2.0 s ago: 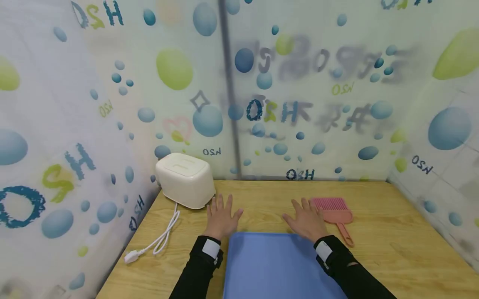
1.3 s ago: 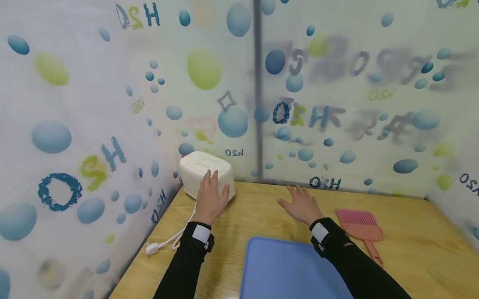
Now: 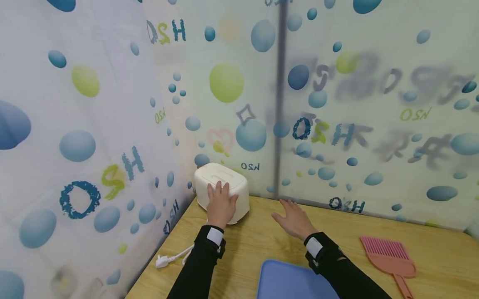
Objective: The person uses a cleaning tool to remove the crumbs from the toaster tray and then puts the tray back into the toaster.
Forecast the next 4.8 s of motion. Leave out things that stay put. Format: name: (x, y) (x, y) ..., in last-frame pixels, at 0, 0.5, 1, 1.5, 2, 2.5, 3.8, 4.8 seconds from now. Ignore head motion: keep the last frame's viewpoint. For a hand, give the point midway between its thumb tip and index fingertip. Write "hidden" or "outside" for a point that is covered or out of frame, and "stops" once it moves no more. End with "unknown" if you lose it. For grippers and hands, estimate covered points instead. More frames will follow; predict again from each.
cream toaster: (222, 192) (222, 192) (231, 198) (237, 203) (237, 203) (236, 203) hidden (236, 201)
left hand: (238, 189) (239, 190) (244, 197) (245, 203) (241, 204) (240, 203) unknown
right hand: (282, 207) (287, 210) (276, 206) (263, 198) (255, 202) (254, 202) (259, 222) (258, 226)

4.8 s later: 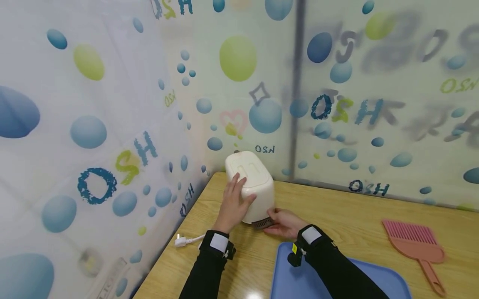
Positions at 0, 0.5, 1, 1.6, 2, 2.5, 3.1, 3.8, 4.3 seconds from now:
metal crumb tray: (262, 223) (262, 224) (263, 226) (267, 229) (268, 231) (270, 233) (273, 237) (278, 241) (286, 241)
left hand: (256, 187) (250, 186) (259, 228) (268, 237) (271, 242) (275, 248) (282, 257) (292, 267) (297, 270)
right hand: (274, 211) (276, 219) (278, 222) (283, 228) (286, 232) (290, 239) (298, 245) (306, 252) (314, 257)

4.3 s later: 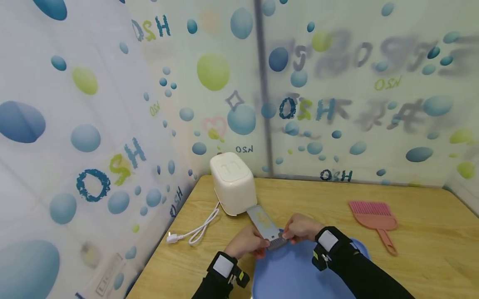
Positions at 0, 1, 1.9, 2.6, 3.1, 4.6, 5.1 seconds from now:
metal crumb tray: (264, 225) (281, 195) (288, 190) (293, 190) (294, 196) (294, 206) (293, 208)
left hand: (274, 247) (280, 212) (284, 201) (282, 195) (278, 195) (277, 201) (276, 203)
right hand: (290, 236) (298, 210) (300, 206) (292, 207) (291, 213) (393, 225) (386, 229)

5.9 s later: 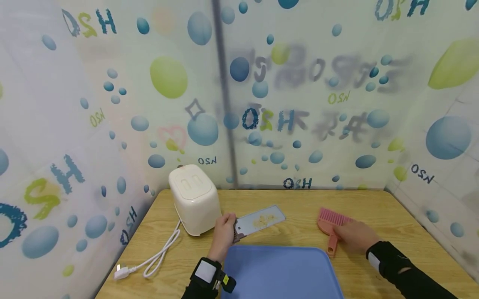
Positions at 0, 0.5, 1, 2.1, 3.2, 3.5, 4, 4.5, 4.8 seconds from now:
metal crumb tray: (259, 222) (258, 222) (258, 223) (261, 237) (247, 242) (245, 243) (246, 244) (254, 244) (257, 245)
pink hand brush: (332, 224) (331, 220) (332, 213) (315, 203) (265, 227) (263, 229) (266, 231) (278, 232) (285, 232)
left hand: (242, 218) (241, 218) (241, 218) (246, 225) (251, 228) (251, 230) stops
right hand: (344, 240) (341, 233) (343, 223) (323, 186) (271, 206) (269, 208) (275, 211) (287, 212) (293, 213)

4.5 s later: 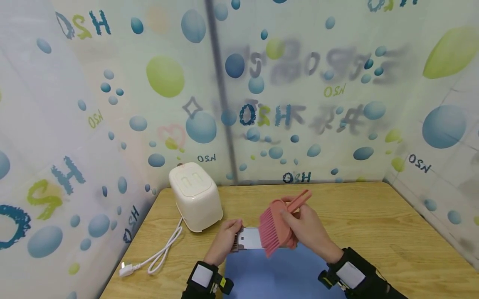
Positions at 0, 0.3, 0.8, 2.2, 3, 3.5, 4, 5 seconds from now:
metal crumb tray: (254, 238) (258, 239) (261, 239) (261, 240) (261, 240) (265, 244) (243, 243) (243, 245)
pink hand brush: (277, 225) (283, 225) (291, 226) (305, 227) (289, 209) (269, 214) (260, 225) (265, 233)
right hand: (285, 205) (292, 206) (301, 207) (314, 207) (302, 187) (279, 193) (271, 204) (275, 212)

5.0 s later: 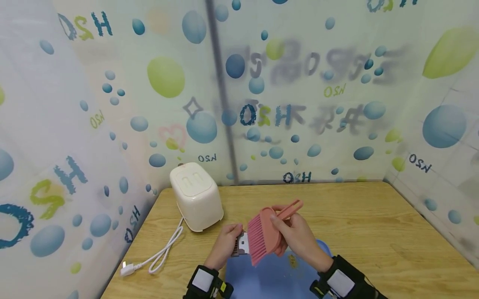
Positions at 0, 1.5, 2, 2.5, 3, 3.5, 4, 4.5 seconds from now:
metal crumb tray: (244, 244) (259, 243) (262, 243) (261, 242) (261, 242) (260, 242) (260, 242) (248, 242)
pink hand brush: (266, 233) (289, 232) (296, 232) (303, 230) (306, 231) (306, 228) (289, 215) (266, 219)
right hand: (276, 211) (300, 210) (309, 208) (315, 208) (318, 207) (321, 203) (304, 192) (275, 197)

